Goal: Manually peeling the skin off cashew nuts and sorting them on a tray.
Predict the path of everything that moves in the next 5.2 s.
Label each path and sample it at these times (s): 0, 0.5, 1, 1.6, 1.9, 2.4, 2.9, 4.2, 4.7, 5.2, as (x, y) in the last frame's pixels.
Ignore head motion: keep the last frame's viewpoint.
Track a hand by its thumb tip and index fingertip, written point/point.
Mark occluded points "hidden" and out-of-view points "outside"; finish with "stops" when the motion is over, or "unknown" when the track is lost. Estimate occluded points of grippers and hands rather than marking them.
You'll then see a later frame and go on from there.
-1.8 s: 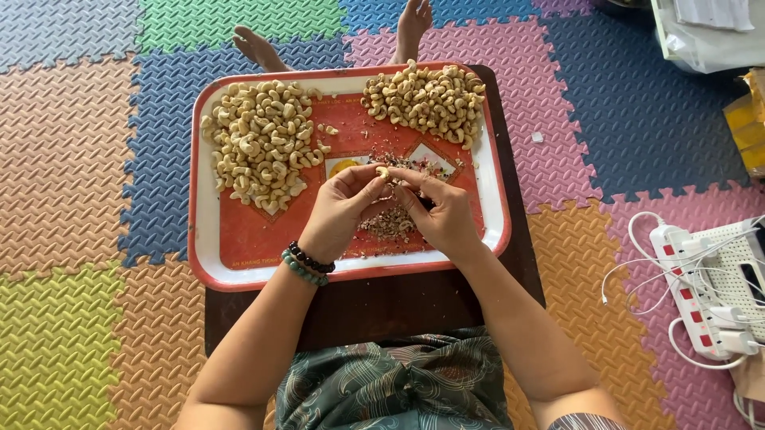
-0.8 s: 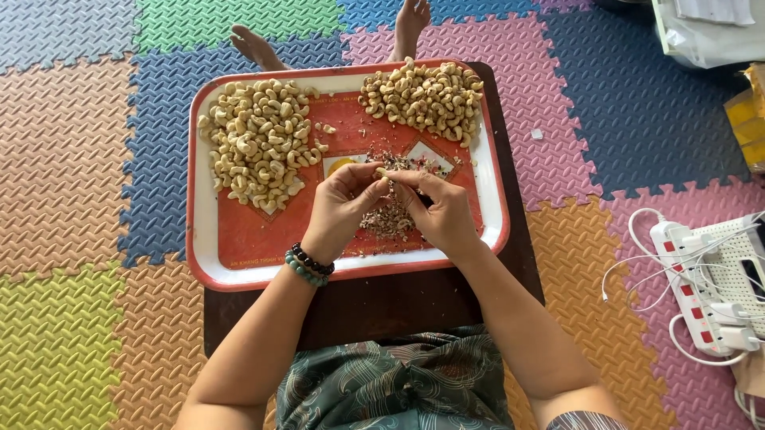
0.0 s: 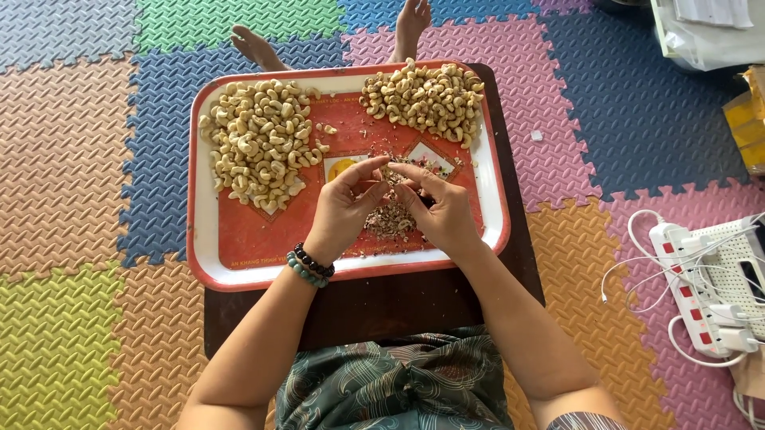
left hand: (385, 184)/(382, 154) (368, 171)/(378, 163) (374, 177)/(376, 161) (378, 182)/(378, 162) (378, 183)/(379, 164) (376, 180)/(378, 160) (382, 188)/(381, 160) (383, 184)/(384, 172) (379, 184)/(377, 159) (386, 190)/(379, 167)
right hand: (393, 184)/(390, 164) (392, 184)/(385, 171) (391, 188)/(386, 171) (390, 190)/(384, 176) (392, 190)/(385, 179) (396, 184)/(389, 171) (388, 190)/(387, 177) (395, 187)/(387, 172) (399, 181)/(390, 157) (385, 193)/(385, 174)

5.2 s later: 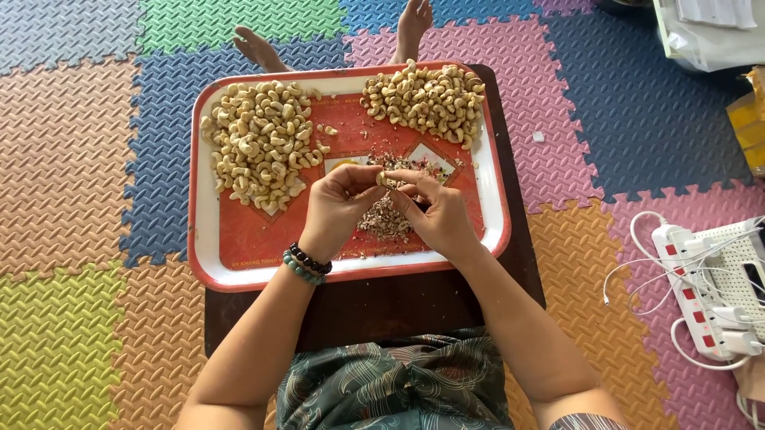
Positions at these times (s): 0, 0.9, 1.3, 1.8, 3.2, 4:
small black-handled peeling knife: (423, 204) (423, 207) (426, 200) (426, 201) (439, 205) (471, 180)
left hand: (385, 190)/(379, 168) (386, 191)/(378, 172) (382, 181)/(378, 167) (383, 186)/(383, 164) (391, 189)/(389, 178) (386, 179)/(394, 166)
right hand: (385, 194)/(384, 175) (386, 191)/(379, 179) (398, 183)/(388, 173) (393, 190)/(390, 163) (402, 183)/(393, 167) (443, 166)/(442, 125)

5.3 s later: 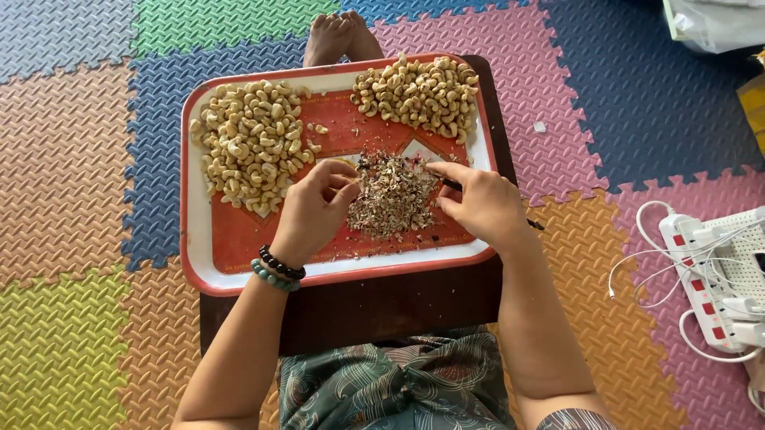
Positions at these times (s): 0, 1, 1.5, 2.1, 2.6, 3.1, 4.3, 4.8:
small black-handled peeling knife: (476, 196) (439, 193) (474, 178) (474, 173) (502, 154) (488, 150) (439, 179) (482, 157)
cashew nut with brown skin patches: hidden hidden hidden hidden hidden hidden (399, 180) (382, 180)
left hand: (354, 191)/(357, 173) (364, 195)/(366, 189) (352, 191)/(358, 173) (366, 186)/(375, 181) (379, 197)/(382, 192) (369, 198)/(380, 185) (388, 201)/(393, 171) (400, 200)/(402, 187)
right hand: (442, 204)/(431, 170) (398, 190)/(395, 141) (443, 182)/(440, 137) (440, 178)/(434, 127) (475, 152)/(477, 105) (460, 143)/(460, 97) (404, 182)/(401, 129) (445, 139)/(464, 102)

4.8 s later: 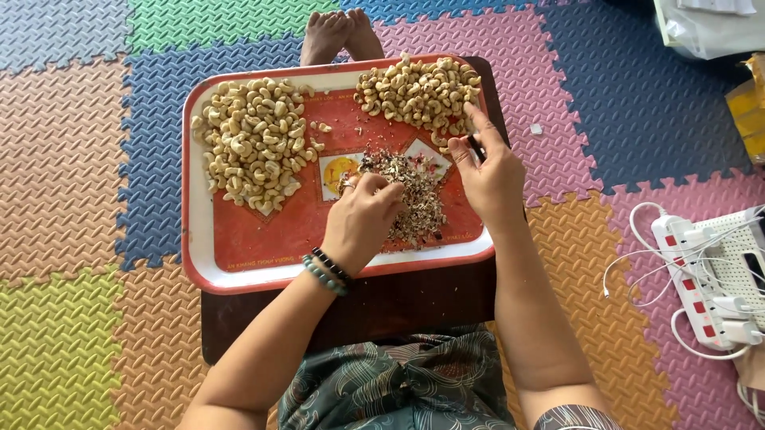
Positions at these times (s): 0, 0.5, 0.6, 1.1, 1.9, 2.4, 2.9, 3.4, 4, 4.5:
small black-handled peeling knife: (483, 158) (423, 199) (421, 202) (430, 204) (416, 203) (413, 206) (411, 204) (420, 195) (414, 203) (417, 203)
cashew nut with brown skin patches: (383, 179) (365, 178) (372, 178) (376, 186) (370, 178) (369, 181) (372, 179) (379, 173) (372, 180) (375, 182)
left hand: (400, 199)/(403, 187) (374, 187)/(369, 169) (371, 188)/(369, 173) (377, 197)/(373, 183) (369, 188)/(367, 166) (371, 190)/(367, 171) (374, 186)/(370, 172) (371, 180)/(372, 164) (379, 196)/(371, 167) (379, 194)/(375, 168)
right hand: (446, 139)/(466, 103) (387, 192)/(381, 165) (380, 194)/(374, 169) (390, 190)/(377, 180) (381, 197)/(371, 180) (380, 198)/(371, 185) (379, 192)/(373, 183) (390, 182)/(382, 170) (382, 197)/(378, 177) (385, 193)/(380, 177)

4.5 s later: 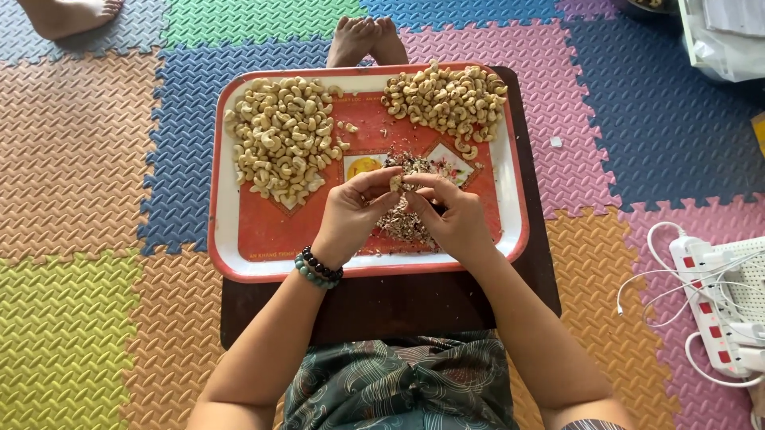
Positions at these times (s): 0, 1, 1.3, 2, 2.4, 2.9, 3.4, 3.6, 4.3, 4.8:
small black-handled peeling knife: (438, 205) (439, 203) (436, 207) (436, 207) (436, 208) (436, 209) (440, 209) (439, 208) (441, 206) (493, 171)
tan cashew nut with skin: (471, 153) (471, 153) (471, 153) (471, 153) (471, 153) (471, 153) (471, 153) (471, 153) (471, 153) (440, 172)
left hand: (400, 196)/(397, 169) (399, 196)/(395, 173) (395, 193)/(391, 171) (398, 198)/(395, 171) (385, 182)/(391, 172) (398, 201)/(393, 174) (404, 202)/(395, 178) (398, 202)/(394, 178) (395, 198)/(395, 183) (371, 179)/(367, 153)
right hand: (406, 195)/(402, 179) (409, 192)/(402, 174) (404, 196)/(400, 179) (406, 195)/(399, 175) (406, 198)/(400, 184) (402, 201)/(395, 178) (404, 199)/(396, 177) (405, 195)/(396, 178) (411, 193)/(403, 182) (466, 163)/(471, 116)

